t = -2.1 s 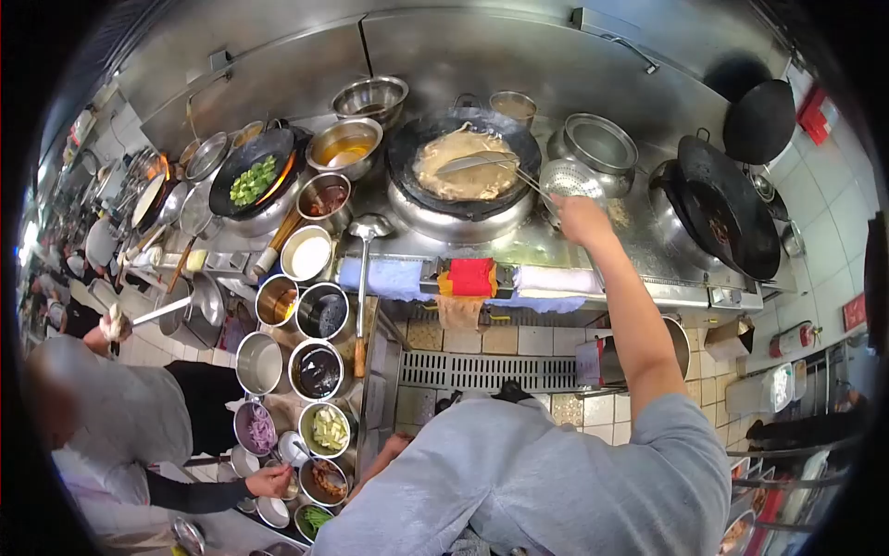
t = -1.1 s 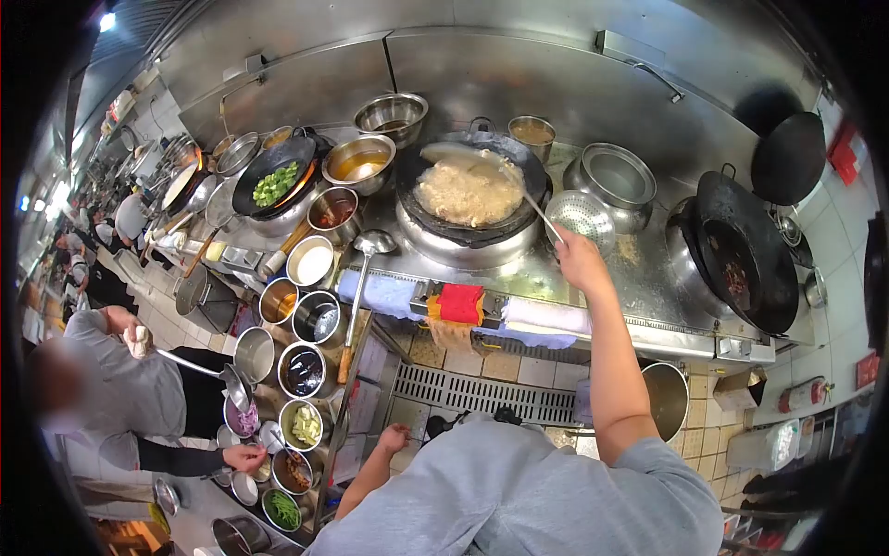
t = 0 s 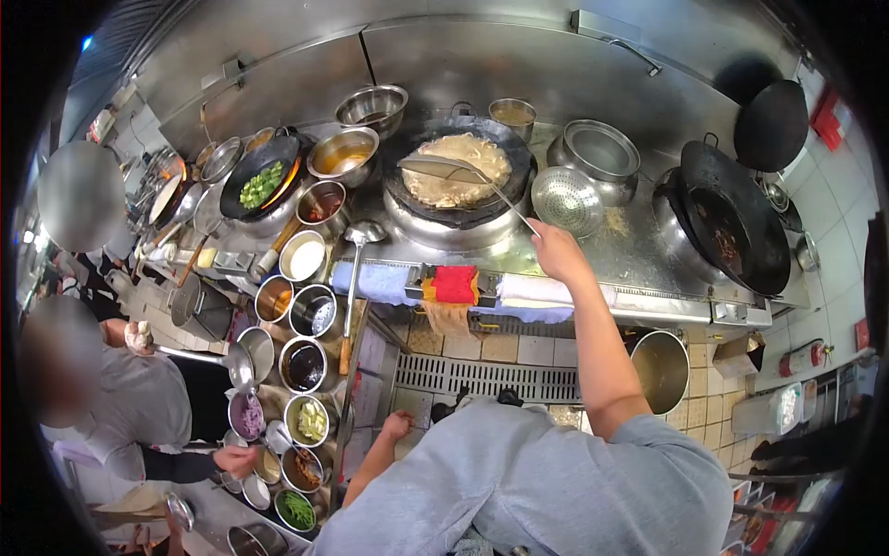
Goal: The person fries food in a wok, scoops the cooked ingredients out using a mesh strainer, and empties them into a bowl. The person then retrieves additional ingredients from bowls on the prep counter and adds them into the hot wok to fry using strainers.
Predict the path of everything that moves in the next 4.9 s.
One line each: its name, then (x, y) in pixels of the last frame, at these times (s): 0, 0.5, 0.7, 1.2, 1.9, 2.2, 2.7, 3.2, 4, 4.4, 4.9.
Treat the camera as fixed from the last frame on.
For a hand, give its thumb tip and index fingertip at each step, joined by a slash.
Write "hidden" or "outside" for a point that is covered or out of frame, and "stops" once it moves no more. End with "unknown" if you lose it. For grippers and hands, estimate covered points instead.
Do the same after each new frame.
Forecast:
fine mesh strainer with wire handle: (442, 168) (443, 119) (456, 129) (566, 144) (583, 224) stops
left hand: (408, 421)/(413, 417) (394, 444)/(400, 440) (394, 447)/(398, 442) (392, 444)/(399, 441) (419, 433)/(422, 432) (434, 450)/(434, 449) (437, 456)/(434, 457) (433, 476)/(433, 477) (442, 469)/(438, 471) stops
right hand: (540, 240)/(535, 224) (504, 165)/(501, 161) (501, 175)/(501, 172) (592, 251)/(597, 234) (574, 418)/(575, 421) (567, 469)/(564, 471) (573, 413)/(570, 414) (564, 448)/(562, 451) stops

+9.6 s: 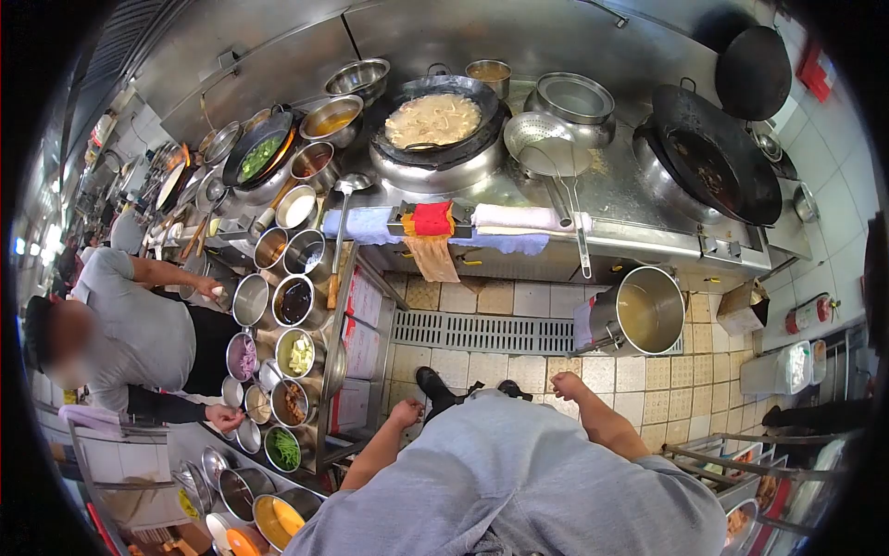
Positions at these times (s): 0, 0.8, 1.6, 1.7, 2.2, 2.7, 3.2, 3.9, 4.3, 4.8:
fine mesh strainer with wire handle: (554, 157) (554, 157) (554, 157) (554, 157) (554, 157) (554, 157) (552, 158) (542, 147) (480, 67) (395, 116)
left hand: (422, 406)/(423, 408) (417, 404)/(418, 403) (419, 407)/(420, 407) (419, 407)/(420, 407) (419, 407)/(422, 408) (421, 406)/(423, 408) (407, 408)/(409, 410) (388, 387)/(388, 386) (385, 383)/(387, 385) (392, 386)/(394, 387)
right hand: (551, 380)/(551, 385) (552, 379)/(550, 383) (553, 383)/(553, 388) (553, 382)/(553, 387) (553, 381)/(553, 388) (551, 382)/(552, 388) (599, 263)/(595, 265) (576, 214)/(583, 196) (572, 121)/(566, 107) (476, 107)/(470, 110)

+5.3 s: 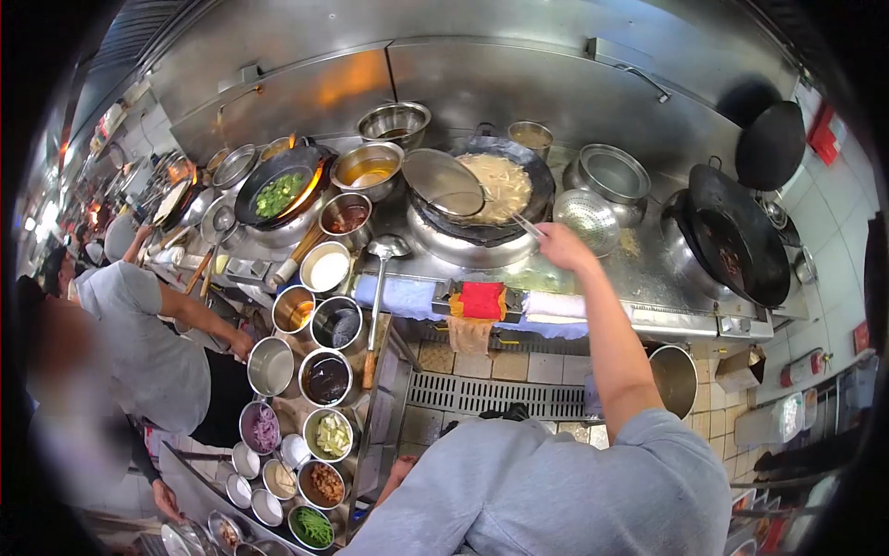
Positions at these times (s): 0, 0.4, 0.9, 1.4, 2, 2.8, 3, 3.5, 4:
fine mesh strainer with wire handle: (443, 182) (472, 163) (469, 184) (475, 141) (484, 142) (488, 177) (487, 180) (510, 161) (465, 147)
right hand: (543, 237)/(538, 232) (526, 228)/(526, 228) (550, 238)/(551, 238) (540, 196)/(540, 197) (545, 191)/(543, 189) (584, 204)/(578, 195) (575, 218)/(569, 209) (577, 225)/(575, 215) (531, 206)/(524, 195)

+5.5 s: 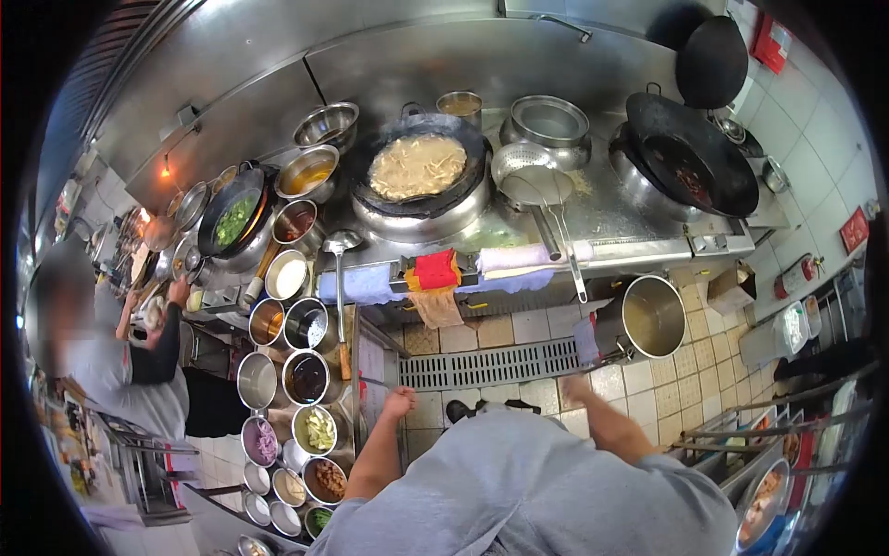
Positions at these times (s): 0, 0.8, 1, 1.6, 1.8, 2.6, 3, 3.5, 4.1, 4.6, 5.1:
fine mesh strainer with wire handle: (536, 186) (536, 186) (536, 186) (536, 186) (536, 186) (536, 186) (536, 186) (533, 184) (600, 136) (603, 100) (462, 90)
perforated steel skimmer: (524, 171) (524, 171) (524, 171) (524, 171) (524, 171) (524, 171) (524, 171) (524, 171) (524, 171) (534, 160) (361, 127)
left hand: (412, 397)/(415, 392) (460, 424)/(458, 425) (448, 353)/(448, 363) (430, 301)/(422, 311) (481, 371)/(470, 372) (486, 412)/(486, 413) (431, 446)/(428, 444) (412, 396)/(417, 395) (544, 270)/(545, 276) (561, 200)/(561, 203) (378, 179)/(376, 180)
right hand: (564, 379)/(567, 376) (597, 435)/(598, 437) (587, 434)/(585, 436) (599, 467)/(595, 464) (588, 436)/(585, 436) (592, 460)/(588, 467) (587, 384)/(584, 388) (577, 252)/(583, 236) (622, 192)/(624, 182) (646, 192)/(641, 183) (531, 135)/(525, 137)

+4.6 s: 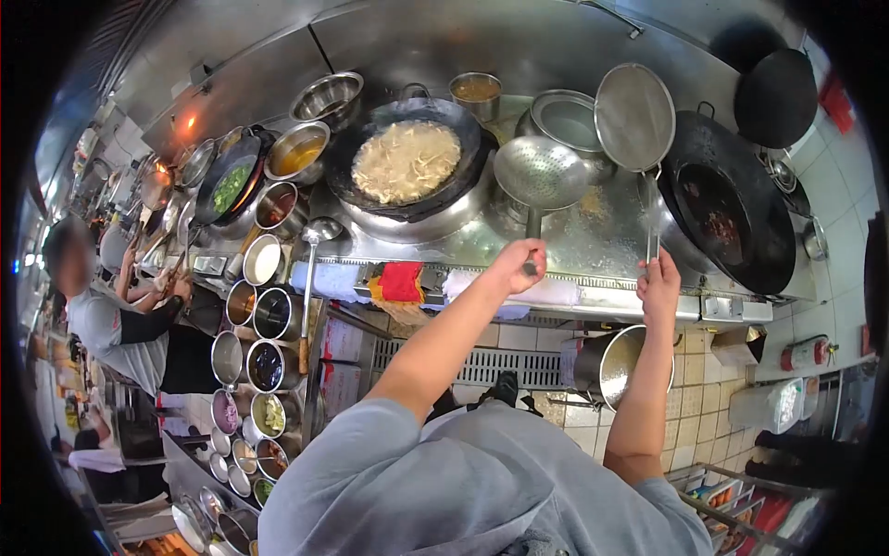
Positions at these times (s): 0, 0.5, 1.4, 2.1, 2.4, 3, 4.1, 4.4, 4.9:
fine mesh strainer with wire handle: (635, 118) (465, 79) (414, 125) (432, 113) (448, 89) (440, 143) (443, 108) (424, 138) (379, 168)
perforated steel skimmer: (539, 172) (344, 114) (360, 134) (363, 140) (363, 137) (366, 153) (378, 156) (367, 121) (356, 105)
left hand: (542, 245)/(542, 249) (328, 195)/(326, 195) (337, 207)/(337, 208) (318, 228)/(314, 234) (322, 225)/(321, 229) (366, 220)/(370, 216) (344, 201)/(340, 204) (330, 164)/(323, 168) (309, 155)/(310, 158)
right hand: (652, 262)/(650, 247) (520, 157)/(514, 156) (420, 203)/(417, 201) (453, 193)/(455, 182) (458, 179)/(456, 177) (401, 232)/(401, 228) (453, 215)/(457, 204) (425, 214)/(420, 212) (404, 223)/(400, 223)

